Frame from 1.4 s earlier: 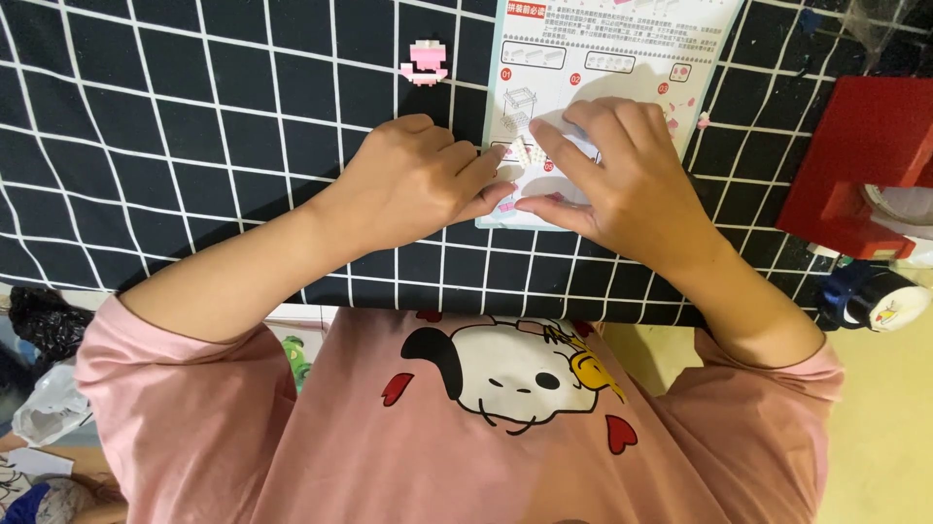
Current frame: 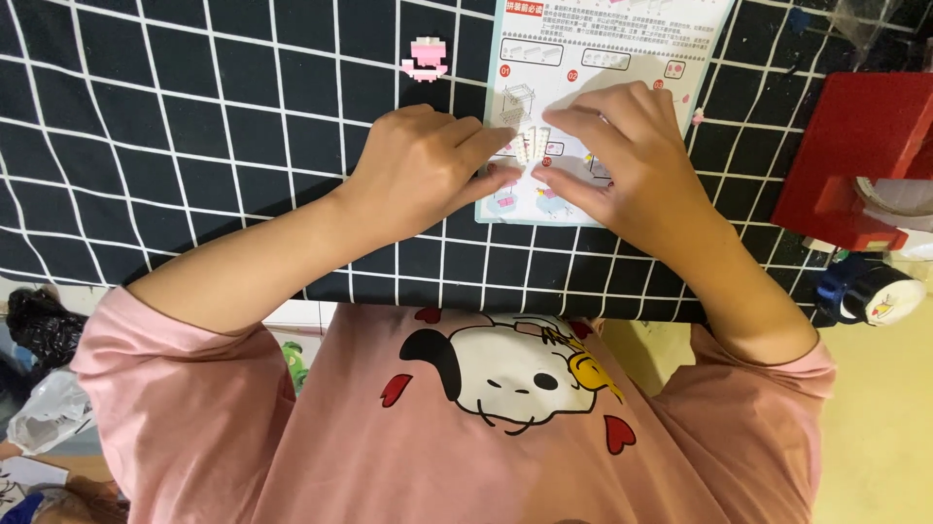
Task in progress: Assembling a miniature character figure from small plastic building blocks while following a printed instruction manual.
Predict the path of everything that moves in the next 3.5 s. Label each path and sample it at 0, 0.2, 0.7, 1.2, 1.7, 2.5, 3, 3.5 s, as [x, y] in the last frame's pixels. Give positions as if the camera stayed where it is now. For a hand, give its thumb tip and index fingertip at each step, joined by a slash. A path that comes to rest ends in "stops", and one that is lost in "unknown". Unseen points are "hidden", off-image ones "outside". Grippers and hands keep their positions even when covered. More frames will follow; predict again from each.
left hand: [519, 172]/[502, 137] [521, 165]/[504, 133] [520, 169]/[513, 134] [520, 166]/[521, 128] [528, 173]/[527, 133] [525, 172]/[522, 127] stops
right hand: [533, 170]/[551, 118] [523, 169]/[528, 126] [526, 165]/[531, 130] [536, 174]/[550, 121] [534, 174]/[540, 135] [546, 171]/[553, 125] [542, 167]/[540, 124] [593, 156]/[598, 125]

